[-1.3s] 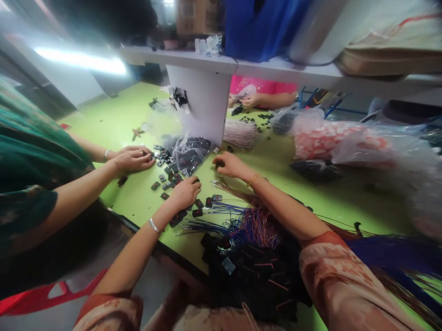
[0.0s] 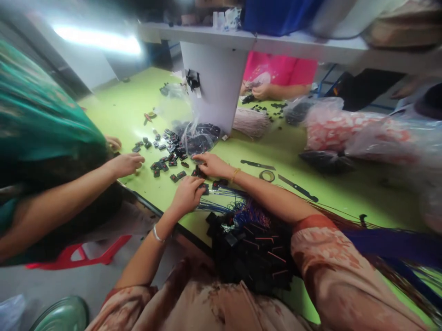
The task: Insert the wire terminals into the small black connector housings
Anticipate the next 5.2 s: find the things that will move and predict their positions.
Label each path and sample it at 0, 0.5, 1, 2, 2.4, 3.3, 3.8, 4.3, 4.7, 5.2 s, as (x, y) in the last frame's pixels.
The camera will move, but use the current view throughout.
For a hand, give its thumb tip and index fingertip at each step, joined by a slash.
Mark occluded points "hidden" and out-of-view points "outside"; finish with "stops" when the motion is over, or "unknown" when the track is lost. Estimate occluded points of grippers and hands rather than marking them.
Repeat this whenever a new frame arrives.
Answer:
small black connector housing: hidden hidden hidden (190, 177) (192, 179) (203, 194) (205, 196) (208, 199) (208, 203) (205, 203)
small black connector housing: (199, 171) (232, 194) hidden hidden hidden hidden hidden hidden hidden hidden
left hand: (205, 187)/(207, 183) (233, 206)/(232, 187) (318, 285)/(287, 243) (195, 185)/(199, 182) (195, 187)/(197, 184) (203, 192)/(203, 184) (205, 195)/(205, 188) (208, 196)/(206, 190) (209, 199)/(206, 193) (207, 201)/(206, 196)
right hand: (202, 164)/(195, 160) (242, 200)/(236, 200) (242, 195)/(237, 198) (214, 205)/(213, 202) (213, 199)/(213, 200) (216, 196)/(218, 200) (216, 198)/(219, 203) (213, 199)/(219, 205) (212, 203)/(216, 206) (227, 197)/(226, 194)

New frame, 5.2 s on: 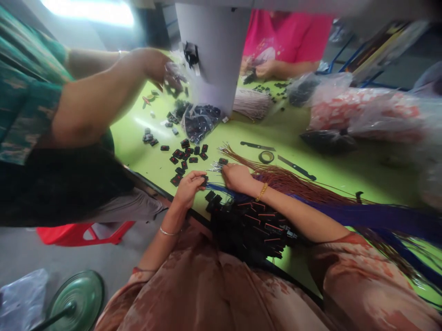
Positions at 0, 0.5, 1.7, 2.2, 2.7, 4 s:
small black connector housing: (204, 181) (212, 177) (218, 178) (216, 174) (216, 172) (220, 174)
left hand: (206, 178)/(206, 175) (212, 175)/(211, 170) (220, 176)/(216, 172) (217, 173)/(215, 169) (217, 172)/(215, 168) (221, 171)/(220, 168)
right hand: (226, 176)/(226, 174) (222, 176)/(221, 177) (224, 175)/(226, 178) (227, 155)/(227, 155) (228, 152)/(228, 153) (225, 174)/(225, 175)

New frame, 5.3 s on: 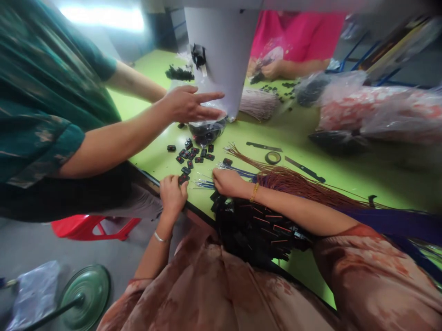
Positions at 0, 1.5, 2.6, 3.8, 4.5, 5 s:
small black connector housing: (183, 179) (211, 179) (211, 179) (219, 173) stops
left hand: (187, 181)/(183, 175) (211, 175)/(209, 171) (212, 175)/(211, 172) (220, 172)/(219, 167) (225, 173)/(221, 169) (225, 171)/(220, 169)
right hand: (216, 181)/(215, 180) (214, 180)/(215, 181) (230, 171)/(230, 170) (229, 176)/(233, 178) (228, 176)/(230, 179) (237, 154)/(236, 157)

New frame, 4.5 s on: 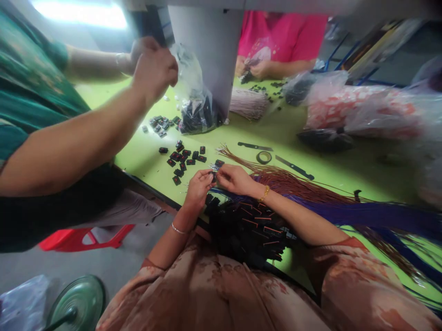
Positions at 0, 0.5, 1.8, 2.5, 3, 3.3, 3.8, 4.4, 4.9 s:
small black connector housing: hidden hidden hidden hidden hidden hidden (177, 178) (186, 176) (205, 179)
left hand: (216, 175)/(212, 172) (216, 174)/(212, 171) (215, 172)/(213, 168) (219, 174)/(215, 169) (226, 179)/(225, 174) (290, 233)/(284, 215) (179, 180)/(176, 175) (192, 179)/(188, 171) (206, 177)/(205, 173)
right hand: (220, 179)/(222, 181) (228, 156)/(228, 158) (224, 171)/(227, 175) (222, 170)/(226, 176) (225, 168)/(227, 173) (211, 182)/(212, 183) (209, 183)/(209, 181) (214, 182)/(217, 185) (214, 180)/(221, 184)

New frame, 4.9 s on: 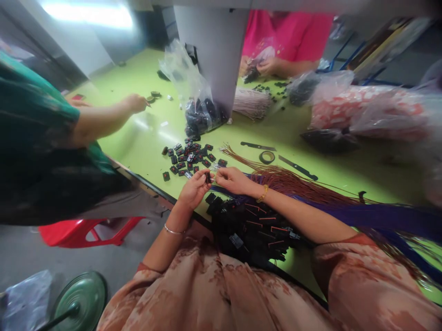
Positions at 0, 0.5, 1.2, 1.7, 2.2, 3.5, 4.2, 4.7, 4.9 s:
right hand: (217, 179)/(224, 183) (217, 177)/(221, 180) (219, 178)/(223, 182) (218, 180)/(225, 183) (218, 180)/(225, 183) (228, 171)/(226, 168) (217, 172)/(218, 174) (220, 179)/(223, 180) (221, 178)/(223, 180)

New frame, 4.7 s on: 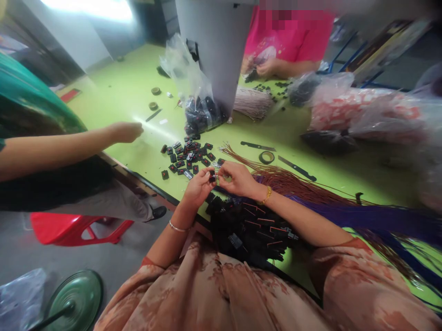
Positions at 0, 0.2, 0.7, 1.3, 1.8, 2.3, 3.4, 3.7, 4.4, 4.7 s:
right hand: (220, 178)/(222, 179) (221, 178)/(223, 179) (220, 178)/(222, 179) (220, 173)/(222, 176) (222, 175)/(222, 177) (221, 175)/(224, 179) (234, 163)/(234, 164) (238, 155)/(238, 156) (238, 152)/(237, 153) (224, 151)/(225, 154)

